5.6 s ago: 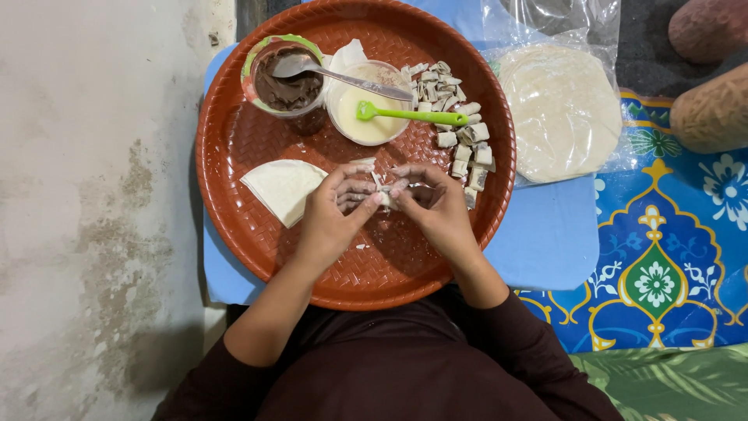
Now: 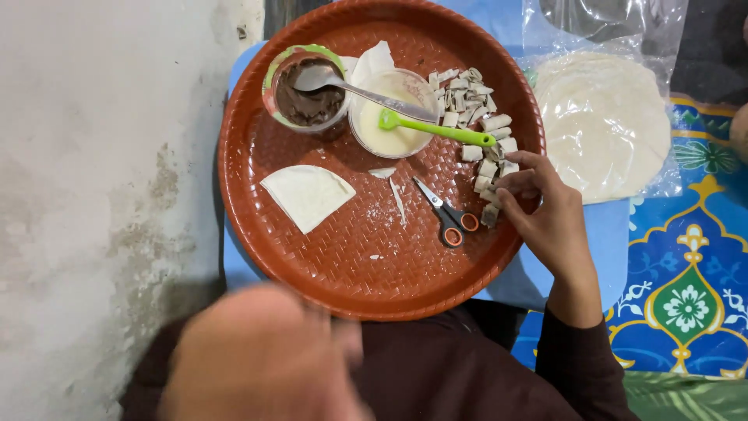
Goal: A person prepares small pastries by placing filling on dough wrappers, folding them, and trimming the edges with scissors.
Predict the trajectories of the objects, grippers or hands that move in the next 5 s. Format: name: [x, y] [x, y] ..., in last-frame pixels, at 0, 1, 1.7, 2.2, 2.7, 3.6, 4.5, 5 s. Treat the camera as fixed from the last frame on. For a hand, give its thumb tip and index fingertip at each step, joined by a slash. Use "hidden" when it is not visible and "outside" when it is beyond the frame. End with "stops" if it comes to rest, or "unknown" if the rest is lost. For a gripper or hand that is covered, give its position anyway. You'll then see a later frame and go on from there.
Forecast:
wedge-shaped dough wrappers: [307, 194] [307, 194] [325, 203] [323, 206] [309, 201] [305, 194] [429, 205] [396, 212]
small triangular dough scrap: [382, 173] [382, 173] [382, 173] [382, 173] [388, 178] hidden [312, 199] [312, 199]
left hand: outside/[312, 361] [365, 192]/[365, 173] [319, 206]/[304, 164] [317, 209]/[310, 195] [314, 205]/[308, 199] [307, 197]/[303, 184] [372, 204]/[371, 192] [353, 209]/[350, 196]
right hand: [502, 194]/[509, 159] [512, 154]/[530, 111] [523, 155]/[539, 155] [415, 216]/[414, 206] [411, 192]/[415, 193] [403, 196]/[392, 201] [442, 211]/[438, 175] [451, 189]/[453, 185]

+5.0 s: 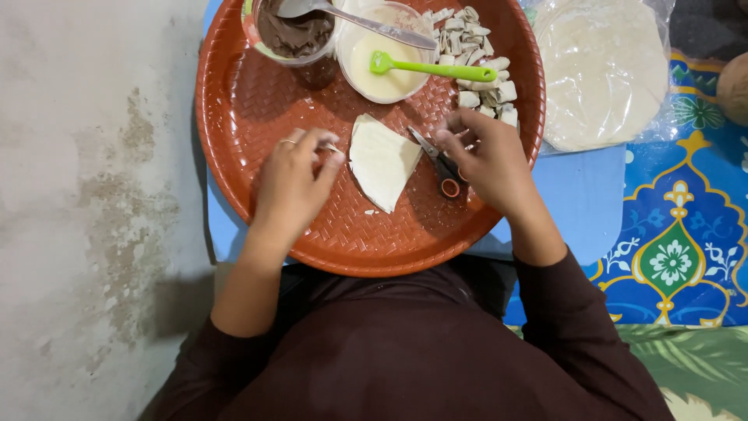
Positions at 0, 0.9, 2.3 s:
left hand: [336, 159]/[333, 145] [351, 152]/[351, 152] [367, 156]/[357, 111]
right hand: [440, 137]/[441, 134] [438, 146]/[425, 146] [413, 130]/[417, 125]

